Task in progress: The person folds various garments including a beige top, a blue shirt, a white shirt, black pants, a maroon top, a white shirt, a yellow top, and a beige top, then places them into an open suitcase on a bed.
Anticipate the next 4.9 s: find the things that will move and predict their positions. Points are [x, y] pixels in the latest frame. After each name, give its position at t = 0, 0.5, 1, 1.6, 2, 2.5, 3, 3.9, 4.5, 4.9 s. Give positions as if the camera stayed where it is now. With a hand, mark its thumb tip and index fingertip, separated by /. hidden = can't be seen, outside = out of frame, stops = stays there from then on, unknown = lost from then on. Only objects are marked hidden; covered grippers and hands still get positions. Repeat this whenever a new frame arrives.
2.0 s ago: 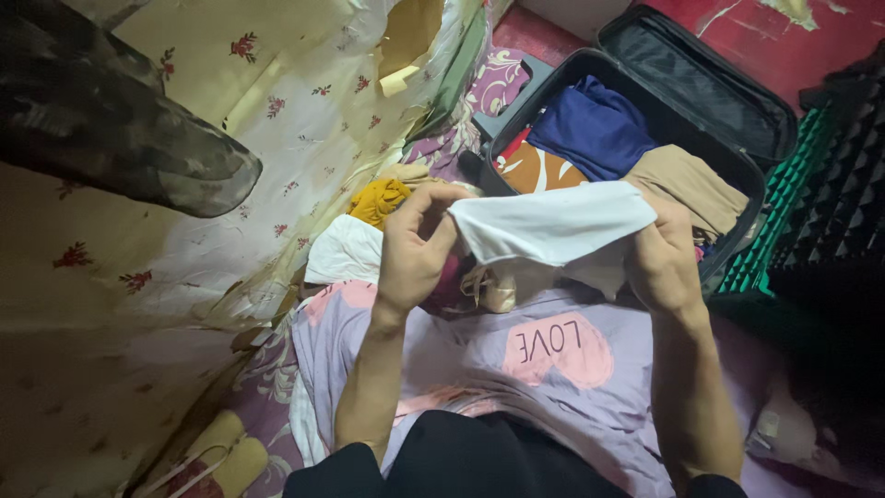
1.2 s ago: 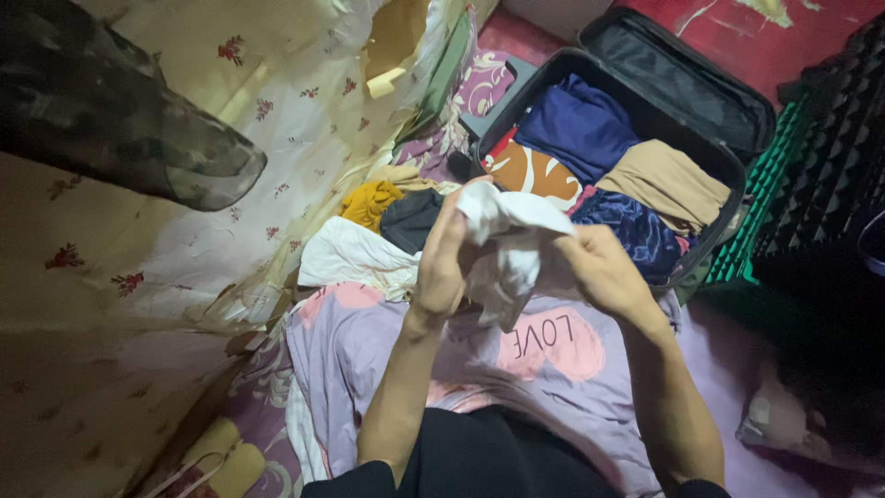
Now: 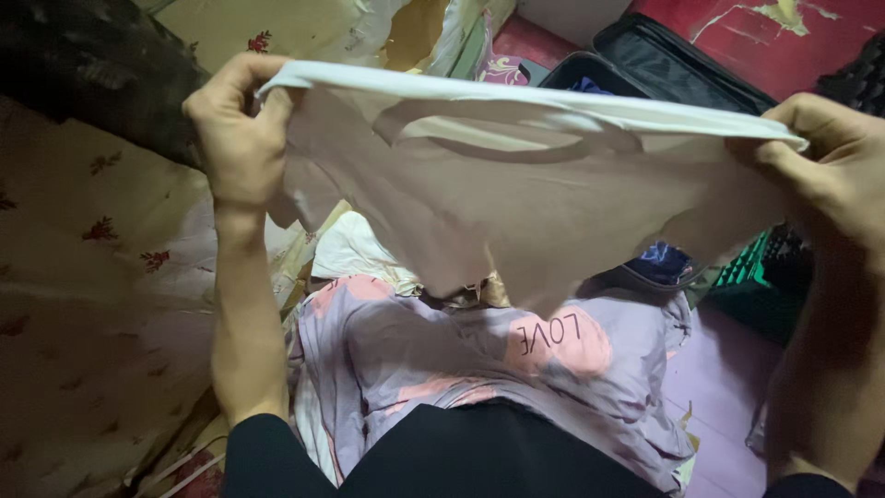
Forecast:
white shirt: [514, 180] [502, 188] [478, 313] [476, 311] [459, 298] [445, 288] [454, 283] [485, 267] [441, 296] [436, 306]
left hand: [292, 79]/[298, 71] [304, 149]/[319, 148] [389, 353]/[379, 358] [413, 297]/[402, 305] [379, 269]/[386, 272] [371, 267]/[378, 269] [387, 296]/[395, 299] [313, 241]/[326, 239] [316, 253]/[319, 252] [309, 253]/[299, 259]
right hand: [751, 134]/[747, 138] [741, 184]/[727, 170] [580, 386]/[585, 394] [534, 314]/[554, 307] [557, 317]/[560, 317] [536, 321]/[539, 318] [516, 304]/[526, 297] [626, 257]/[618, 241] [563, 295]/[554, 267] [569, 361]/[572, 342]

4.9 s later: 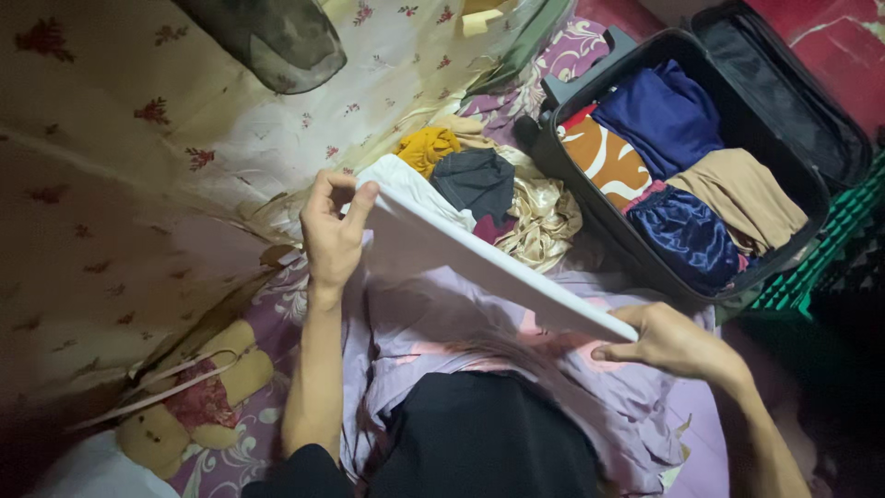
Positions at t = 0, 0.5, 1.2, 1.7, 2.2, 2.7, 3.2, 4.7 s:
white shirt: [484, 270] [531, 248] [573, 267] [556, 249] [563, 242] [545, 252] [524, 254] [521, 294]
left hand: [373, 184]/[360, 188] [345, 177]/[337, 181] [379, 176]/[386, 184] [421, 186]/[424, 192] [479, 217]/[482, 209] [531, 251]/[520, 236] [494, 223]/[493, 207] [494, 267]/[486, 259]
right hand: [602, 356]/[607, 339] [700, 283]/[691, 263] [793, 252]/[746, 238] [716, 254]/[692, 265] [639, 257]/[617, 270] [545, 311]/[538, 259] [579, 269]/[581, 257] [576, 274]/[576, 270]

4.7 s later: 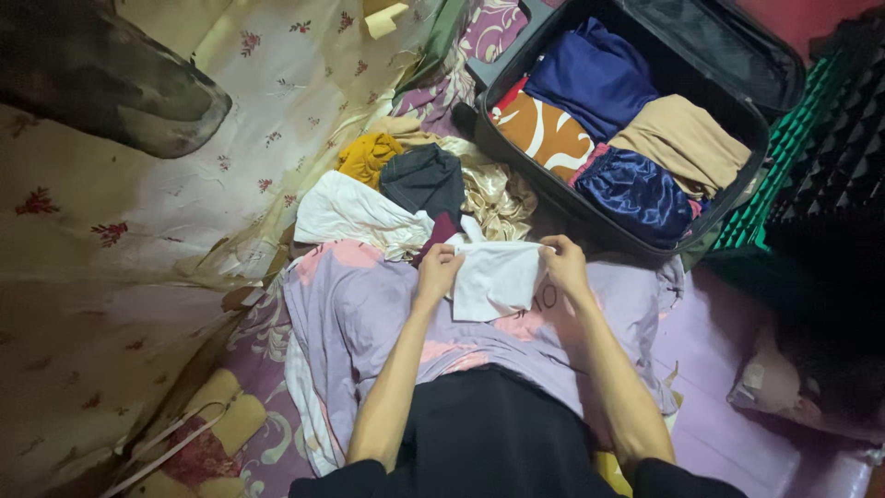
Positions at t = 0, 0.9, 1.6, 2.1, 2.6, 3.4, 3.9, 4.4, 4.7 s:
white shirt: [495, 279] [517, 273] [534, 255] [527, 268] [551, 291] [611, 290] [660, 115] [624, 83] [634, 63]
left hand: [462, 258]/[453, 251] [488, 268]/[496, 266] [475, 272]/[470, 270] [500, 256]/[497, 237] [543, 298]/[540, 274] [607, 265]/[604, 246] [626, 82]/[621, 70] [602, 83]/[563, 57] [626, 90]/[648, 55]
right hand: [544, 248]/[544, 243] [558, 262]/[549, 267] [559, 278]/[557, 252] [547, 309]/[544, 288] [618, 305]/[599, 259] [647, 278]/[642, 260] [635, 291]/[619, 284] [665, 190]/[656, 184] [632, 87]/[653, 61]

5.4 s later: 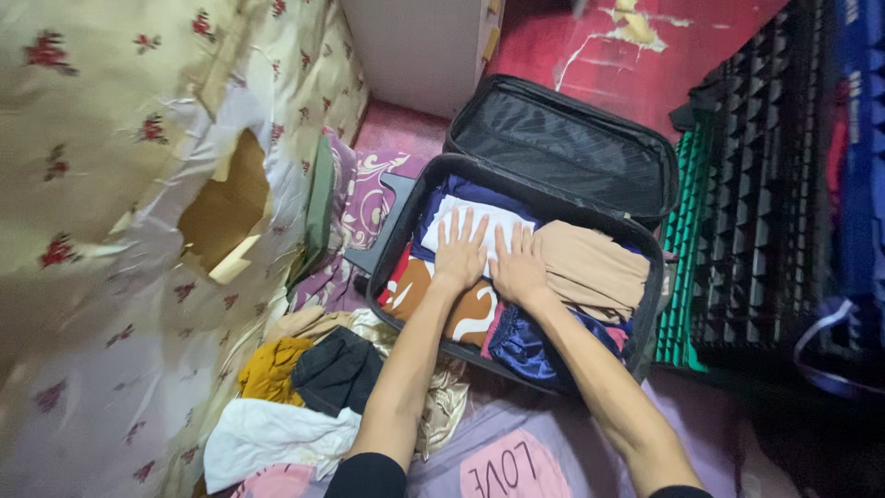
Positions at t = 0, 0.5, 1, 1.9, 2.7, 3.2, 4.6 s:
black denim pants: [336, 371] [336, 371] [336, 371] [347, 379] [337, 389] [375, 444] [429, 465]
left hand: [484, 249]/[484, 213] [456, 335]/[456, 309] [390, 437]/[353, 407] [384, 466]/[372, 431] [291, 442]/[290, 418] outside outside
right hand: [488, 259]/[499, 225] [461, 345]/[463, 314] [418, 476]/[407, 440] outside/[442, 496] outside outside outside

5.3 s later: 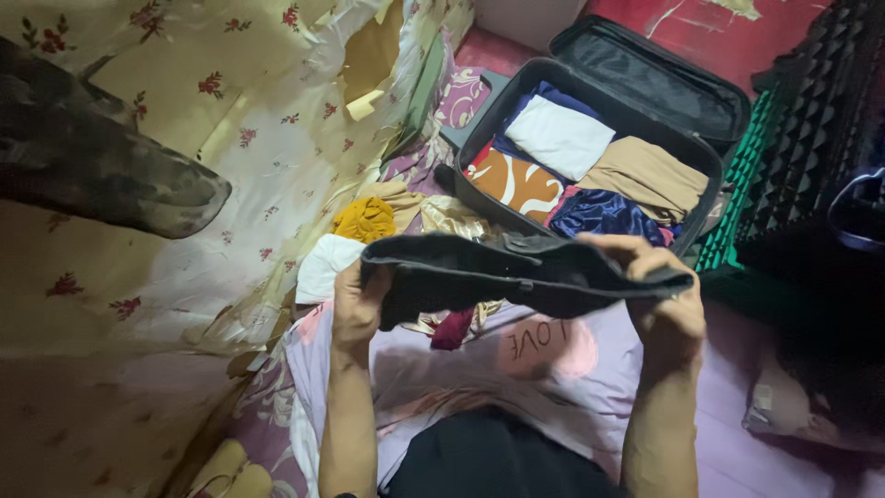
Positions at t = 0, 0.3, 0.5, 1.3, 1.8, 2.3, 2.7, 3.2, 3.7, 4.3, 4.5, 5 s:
black denim pants: [514, 277] [517, 339] [528, 355] [505, 342] [493, 340] [513, 299] [495, 315] [510, 319] [492, 347] [491, 333] [499, 337] [489, 342]
left hand: [389, 266]/[399, 252] [402, 276]/[428, 269] [416, 292]/[445, 297] [500, 282]/[515, 278] [498, 283]/[508, 254] [500, 309]/[493, 269] [471, 289]/[475, 267] [485, 340]/[496, 323] [482, 329]/[490, 314] [450, 292]/[445, 276] [435, 310]/[443, 297] [439, 331]/[457, 320]
right hand: [648, 301]/[633, 281] [665, 347]/[631, 350] [655, 297]/[628, 310] [543, 305]/[523, 317] [516, 314]/[513, 299] [542, 281]/[549, 261] [526, 320]/[518, 292] [542, 305]/[533, 290] [525, 353]/[539, 284] [515, 329]/[515, 313] [534, 323]/[524, 322] [519, 331]/[524, 324]

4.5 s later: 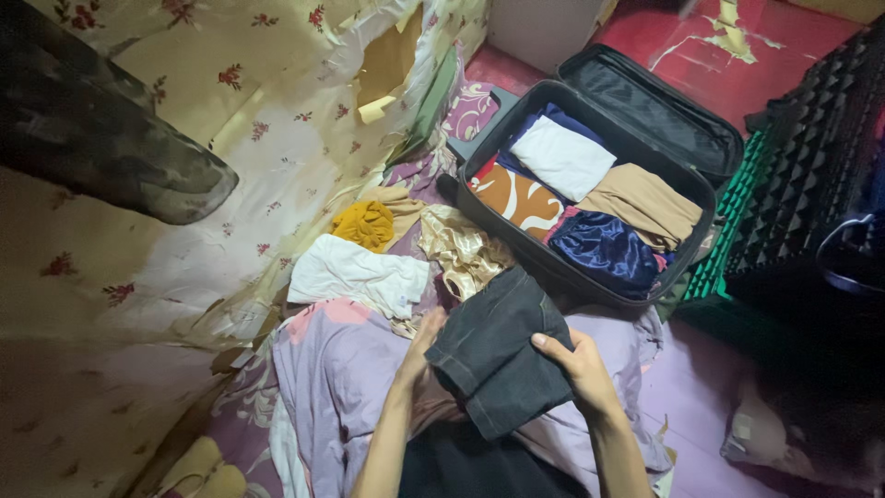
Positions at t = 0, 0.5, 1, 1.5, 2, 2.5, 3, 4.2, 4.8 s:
black denim pants: [501, 350] [490, 354] [502, 355] [512, 353] [584, 309] [672, 229] [673, 215] [671, 214] [658, 208]
left hand: [438, 318]/[446, 306] [442, 339]/[459, 330] [441, 340]/[469, 331] [475, 342]/[480, 333] [543, 281]/[541, 277] [645, 212]/[625, 183] [680, 221]/[694, 196] [659, 271]/[662, 237] [651, 269]/[652, 243]
right hand: [538, 339]/[527, 337] [522, 346]/[526, 339] [531, 336]/[529, 332] [548, 337]/[546, 330] [620, 317]/[621, 303] [707, 230]/[717, 230] [675, 220]/[705, 191] [667, 201]/[690, 187] [663, 198]/[686, 186]

